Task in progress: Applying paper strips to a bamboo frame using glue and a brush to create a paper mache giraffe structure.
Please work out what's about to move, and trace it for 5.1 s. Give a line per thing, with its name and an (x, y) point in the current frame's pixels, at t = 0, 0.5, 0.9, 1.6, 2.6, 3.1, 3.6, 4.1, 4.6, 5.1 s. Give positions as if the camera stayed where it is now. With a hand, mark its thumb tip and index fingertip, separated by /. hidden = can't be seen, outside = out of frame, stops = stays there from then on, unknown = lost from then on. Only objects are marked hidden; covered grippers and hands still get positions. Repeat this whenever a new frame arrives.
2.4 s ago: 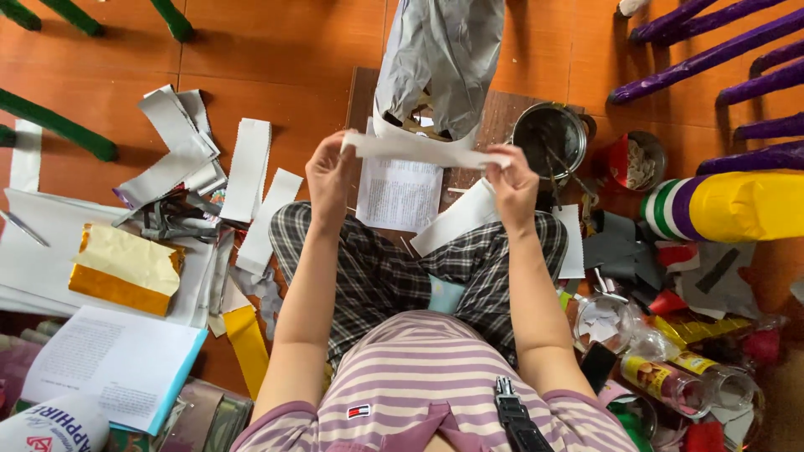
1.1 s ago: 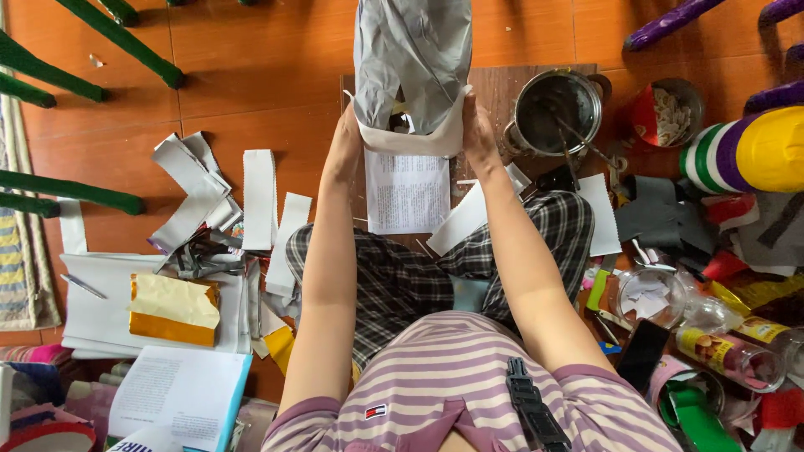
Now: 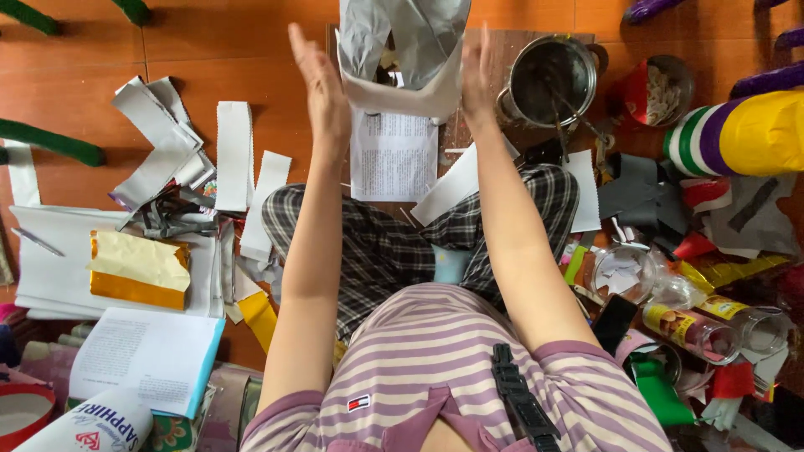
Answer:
white paper strip: (400, 99) (435, 90) (447, 73) (399, 84) stops
white paper strip: hidden hidden hidden hidden (463, 181) (464, 180) (409, 153) (413, 152) (415, 145) (415, 146)
thin wooden glue brush: (557, 119) (557, 119) (557, 119) (557, 119) (518, 119) (521, 118) (448, 175) (415, 135) (423, 164) (432, 196)
left hand: (320, 55)/(293, 23) (471, 74)/(460, 3) (474, 43)/outside (439, 143)/(439, 131) (430, 188)/(426, 189) (429, 187)/(425, 190) (405, 189)/(405, 194) (415, 183)/(409, 181) (408, 178)/(408, 187) (404, 177)/(403, 178)
right hand: (476, 50)/(485, 22) (423, 115)/(435, 84) (432, 116)/(440, 82) (522, 136)/(521, 130) (513, 148)/(504, 144) (514, 152)/(511, 146) (469, 196)/(462, 195) (441, 167)/(430, 147) (458, 234)/(453, 226) (457, 238)/(449, 214)

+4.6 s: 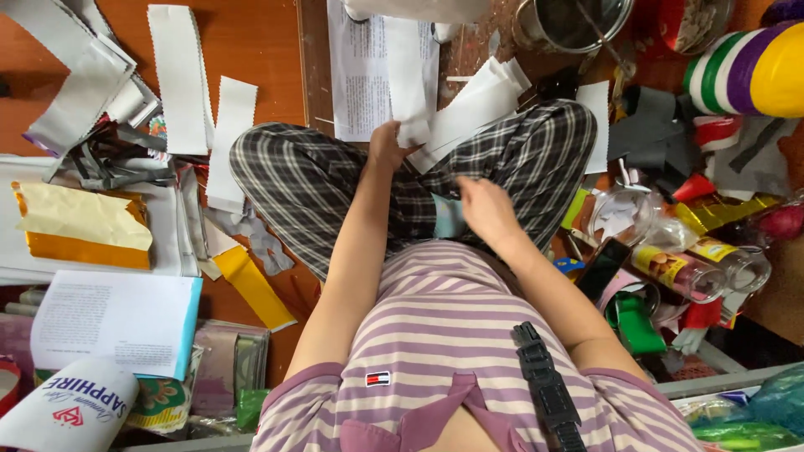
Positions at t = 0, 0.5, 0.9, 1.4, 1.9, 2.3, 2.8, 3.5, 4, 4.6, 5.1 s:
white paper strip: (406, 75) (407, 78) (406, 77) (404, 93) (399, 93) (399, 100) (413, 86) (447, 110) outside outside outside
thin wooden glue brush: (431, 109) (442, 150) (451, 151) (414, 74) (408, 73) (404, 79) (572, 67) (626, 78) stops
left hand: (398, 117)/(396, 127) (395, 118)/(393, 117) (397, 116)/(392, 118) (403, 129)/(397, 131) (403, 132)/(391, 126) (397, 155)/(401, 136) (416, 136)/(420, 127) (433, 121)/(433, 101) outside outside outside
right hand: (462, 190)/(456, 179) (464, 196)/(455, 168) (472, 181)/(460, 164) (429, 103)/(422, 85) (425, 108)/(416, 89) (420, 105)/(413, 90) (574, 99)/(577, 88) (452, 127)/(455, 100) outside/(543, 1) outside outside

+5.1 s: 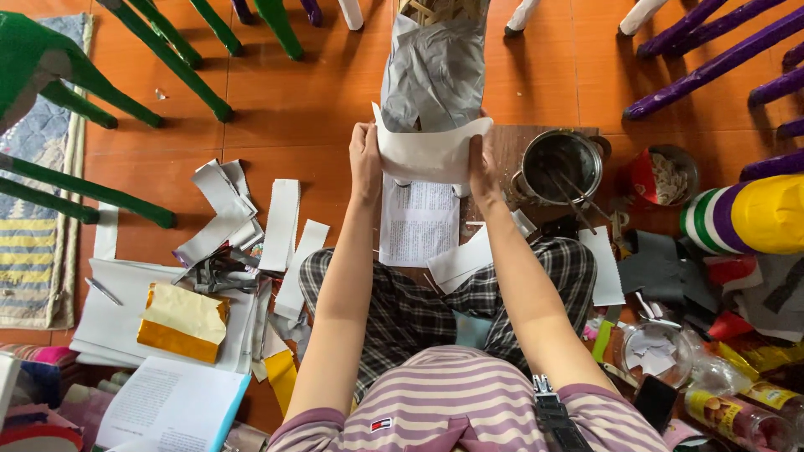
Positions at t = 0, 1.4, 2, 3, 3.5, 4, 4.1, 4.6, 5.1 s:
white paper strip: hidden hidden hidden (445, 235) (431, 231) (431, 218) stops
thin wooden glue brush: (575, 207) (575, 207) (570, 185) (510, 215) (436, 222) (442, 263) (444, 272) (444, 265) (440, 276)
left hand: (370, 123)/(379, 134) (363, 130)/(371, 106) (450, 273)/(434, 255) (432, 252)/(427, 256) (433, 260)/(428, 253) (437, 249)/(434, 251) (429, 243)/(430, 253) stops
right hand: (473, 129)/(478, 111) (446, 160)/(472, 104) (562, 222)/(569, 200) (515, 237)/(505, 236) (459, 248)/(454, 237) (468, 295)/(464, 286) (473, 304)/(468, 295) (467, 309)/(458, 289) (469, 311)/(461, 300)

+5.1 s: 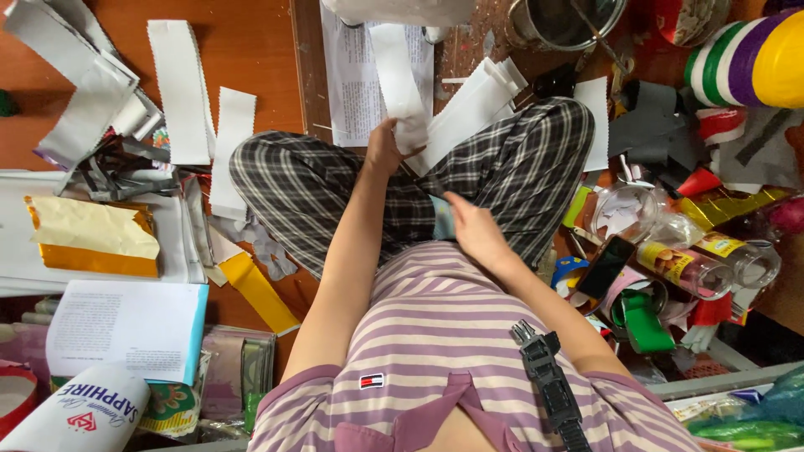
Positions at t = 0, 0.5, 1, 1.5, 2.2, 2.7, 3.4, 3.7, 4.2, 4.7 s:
white paper strip: (397, 80) (403, 88) (411, 89) (418, 92) (408, 117) (417, 122) (410, 20) outside outside outside
thin wooden glue brush: (423, 178) (406, 66) (437, 66) (440, 72) (592, 42) (631, 64) stops
left hand: (395, 117)/(394, 121) (403, 121)/(400, 128) (405, 117)/(400, 124) (416, 125)/(415, 119) (404, 131)/(412, 133) (397, 137)/(377, 90) (254, 17)/(272, 24) outside outside outside
right hand: (453, 210)/(443, 195) (429, 104)/(423, 89) (451, 113)/(443, 93) (451, 109)/(448, 90) (561, 93)/(578, 62) (430, 130)/(431, 131) (541, 21)/(529, 25) outside outside outside

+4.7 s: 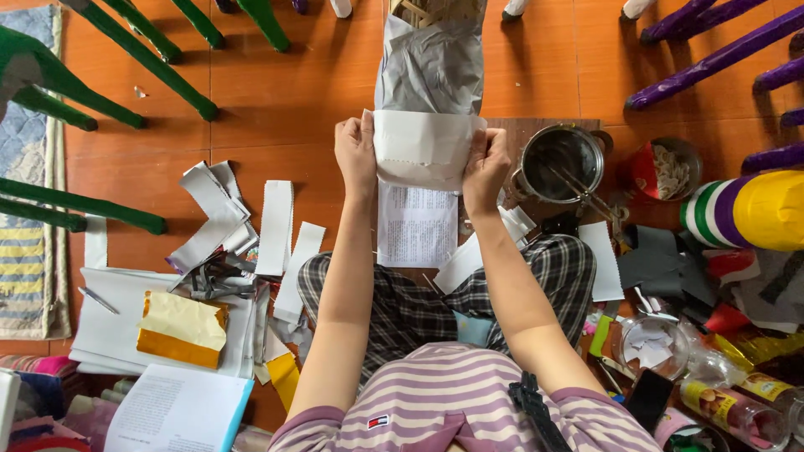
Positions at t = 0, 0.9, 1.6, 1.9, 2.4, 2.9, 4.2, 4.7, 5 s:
white paper strip: hidden hidden hidden hidden (497, 242) (493, 243) (431, 215) stops
thin wooden glue brush: (580, 193) (580, 193) (580, 193) (581, 187) (547, 193) (541, 190) (504, 243) (427, 205) (451, 260)
left hand: (365, 113)/(370, 132) (362, 146)/(366, 116) (382, 200)/(381, 199) (461, 273)/(442, 256) (456, 268)/(451, 264) (461, 258)/(454, 257) (435, 240)/(427, 244) (437, 245)/(433, 243) (448, 258)/(437, 248)
right hand: (482, 129)/(478, 142) (459, 152)/(464, 118) (540, 169)/(549, 151) (580, 210)/(579, 193) (534, 224)/(533, 215) (537, 217)/(518, 218) (515, 253)/(508, 250) (456, 234)/(447, 217) (477, 290)/(470, 276)

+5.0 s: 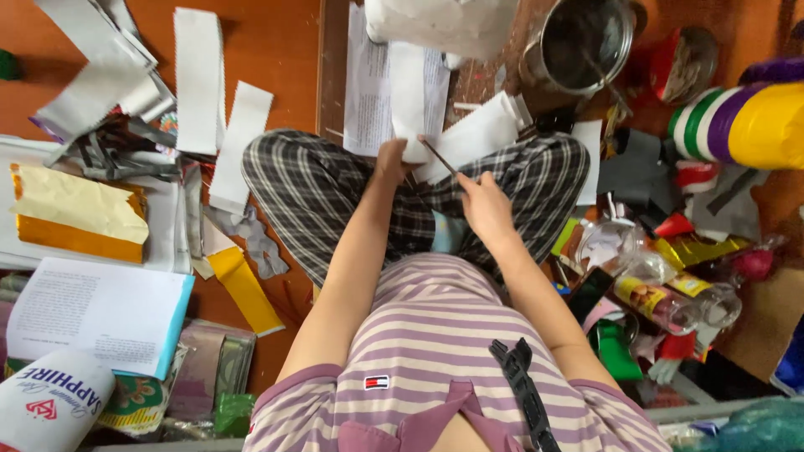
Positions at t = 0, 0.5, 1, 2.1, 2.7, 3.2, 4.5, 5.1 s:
white paper strip: (407, 98) (407, 96) (413, 106) (432, 114) (423, 124) (424, 128) (432, 154) (504, 136)
white paper strip: hidden hidden hidden hidden hidden hidden (434, 116) (483, 192)
thin wooden glue brush: (442, 161) (426, 182) (429, 83) (462, 93) (607, 91) (620, 101) stops
left hand: (421, 153)/(407, 140) (402, 129)/(394, 137) (409, 137)/(401, 141) (426, 160)/(418, 160) (435, 152)/(433, 151) (435, 151)/(435, 144) (414, 130)/(406, 125) (462, 112)/(473, 111)
right hand: (460, 196)/(454, 180) (452, 219)/(447, 206) (435, 122)/(431, 102) (455, 140)/(453, 108) (586, 121)/(591, 104) (446, 159)/(445, 160) (435, 183)/(430, 168) (475, 105)/(473, 80)

